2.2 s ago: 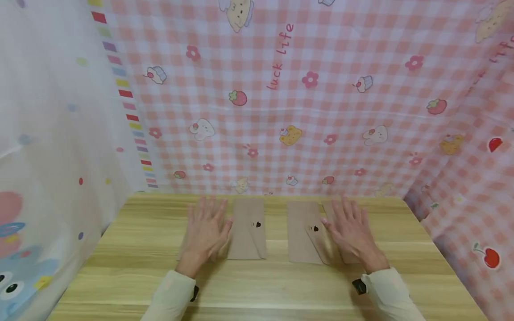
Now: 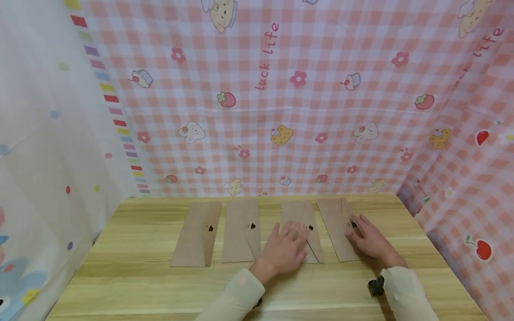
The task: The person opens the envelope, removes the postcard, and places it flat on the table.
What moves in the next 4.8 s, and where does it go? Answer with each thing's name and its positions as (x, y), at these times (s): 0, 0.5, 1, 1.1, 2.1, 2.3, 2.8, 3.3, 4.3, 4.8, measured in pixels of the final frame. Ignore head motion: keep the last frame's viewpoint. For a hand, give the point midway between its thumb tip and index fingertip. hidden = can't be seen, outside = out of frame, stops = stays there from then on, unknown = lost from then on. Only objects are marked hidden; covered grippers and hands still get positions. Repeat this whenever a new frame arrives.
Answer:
left hand: (305, 236) (321, 244) (332, 250) (335, 251) unknown

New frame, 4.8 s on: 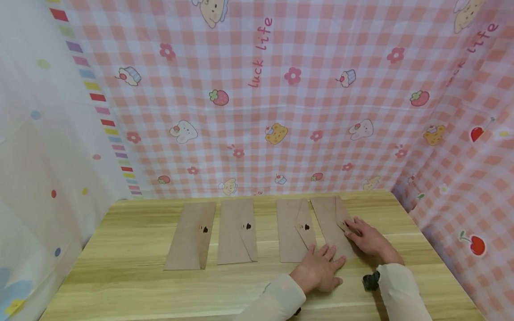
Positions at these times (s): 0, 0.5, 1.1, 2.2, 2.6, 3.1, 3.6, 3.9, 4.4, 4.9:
right hand: (340, 223) (340, 222) (340, 219) (347, 212) (351, 214) (355, 215) (353, 221) (348, 218) (344, 220) (344, 221)

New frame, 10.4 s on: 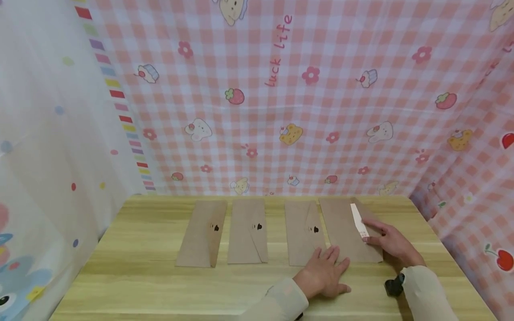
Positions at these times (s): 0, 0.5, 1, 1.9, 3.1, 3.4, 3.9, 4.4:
right hand: (355, 226) (356, 225) (357, 225) (359, 223) (364, 224) (365, 224) stops

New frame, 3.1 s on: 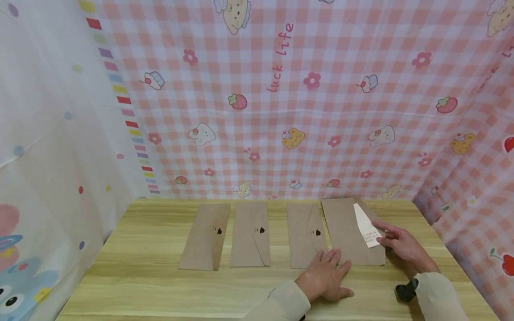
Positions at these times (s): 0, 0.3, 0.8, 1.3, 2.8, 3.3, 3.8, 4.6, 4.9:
white postcard with red text: (367, 228) (367, 228) (368, 229) (369, 230) (370, 232) (374, 233) (376, 234) (382, 235) (383, 235)
right hand: (367, 227) (368, 227) (370, 229) (372, 229) (371, 227) (374, 227) (376, 228) (378, 225) (379, 223)

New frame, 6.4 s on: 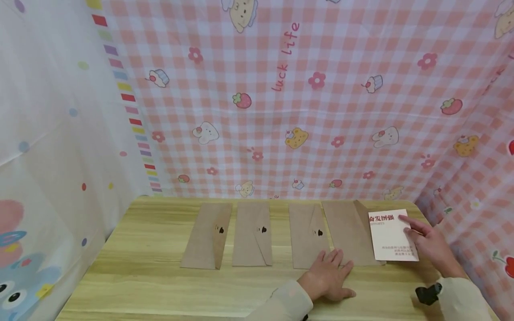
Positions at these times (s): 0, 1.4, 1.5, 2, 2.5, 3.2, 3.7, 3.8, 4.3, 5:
white postcard with red text: (393, 235) (394, 245) (394, 246) (392, 252) (390, 263) (390, 284) (388, 290) (388, 290) (386, 294) (383, 296)
right hand: (393, 218) (395, 223) (395, 223) (390, 229) (385, 239) (384, 257) (382, 262) (381, 263) (381, 268) (378, 270)

